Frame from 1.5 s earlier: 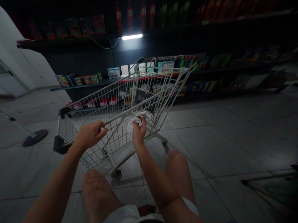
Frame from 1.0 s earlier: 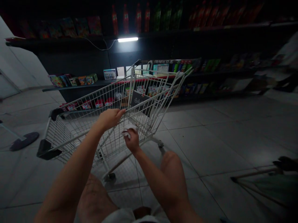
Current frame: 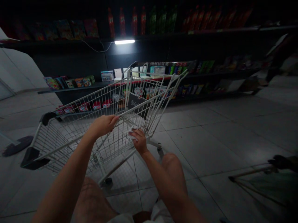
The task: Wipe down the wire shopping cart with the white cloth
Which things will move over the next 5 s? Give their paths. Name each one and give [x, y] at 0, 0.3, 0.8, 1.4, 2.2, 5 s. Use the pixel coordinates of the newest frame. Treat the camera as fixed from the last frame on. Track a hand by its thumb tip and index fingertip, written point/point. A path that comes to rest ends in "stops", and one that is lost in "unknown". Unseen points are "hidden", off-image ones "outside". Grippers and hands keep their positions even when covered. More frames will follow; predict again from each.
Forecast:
wire shopping cart: [107, 121] [106, 121] [104, 121] [101, 123] [102, 120] [98, 125]
white cloth: [133, 134] [153, 95] [144, 100] [147, 117] [160, 93] [145, 129]
left hand: [119, 117]/[114, 125] [117, 121]/[111, 128] [109, 130]/[105, 131] [105, 133]/[100, 133] stops
right hand: [135, 135]/[131, 131] [148, 108]/[144, 99] [143, 108]/[137, 101] [145, 124]/[147, 113] [155, 104]/[157, 94] [146, 119]/[146, 120]

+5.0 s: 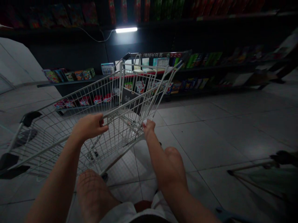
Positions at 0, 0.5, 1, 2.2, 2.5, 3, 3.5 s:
white cloth: [146, 123] [161, 86] [178, 65] [155, 104] [158, 101] [137, 136] [133, 136]
left hand: [106, 126]/[100, 125] [105, 126]/[100, 125] [104, 127]/[99, 127] [103, 129]/[94, 129] [97, 128]/[88, 129] [85, 123]/[74, 128] [142, 94]/[131, 96]
right hand: [148, 113]/[147, 114] [158, 92]/[160, 83] [178, 73]/[183, 61] [151, 114]/[152, 104] [160, 109]/[159, 99] [141, 139]/[137, 133] [135, 124]/[135, 122]

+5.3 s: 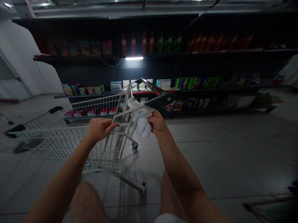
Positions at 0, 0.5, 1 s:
white cloth: hidden [137, 114] [116, 105]
left hand: [116, 124]/[108, 131] [108, 112]/[111, 121] [103, 112]/[110, 118]

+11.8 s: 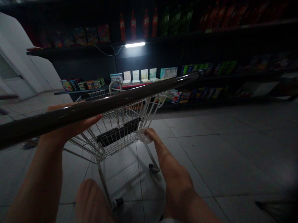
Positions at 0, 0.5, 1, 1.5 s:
wire shopping cart: hidden hidden [106, 128] [96, 132]
white cloth: [144, 136] [189, 82] [196, 86] [184, 84]
right hand: [157, 141]/[155, 138] [172, 91]/[172, 87] [175, 93]/[192, 82] [174, 104]/[169, 87]

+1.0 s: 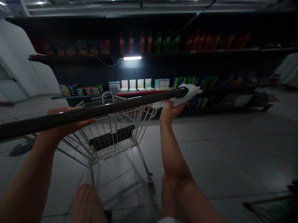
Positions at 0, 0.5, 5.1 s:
wire shopping cart: [109, 127] [99, 131] [106, 133]
white cloth: [182, 95] [170, 92] [90, 120]
left hand: [94, 119]/[80, 119] [64, 121]/[61, 118] [85, 138]/[97, 117]
right hand: [166, 100]/[179, 91] [164, 106]/[161, 94] [93, 139]/[95, 124]

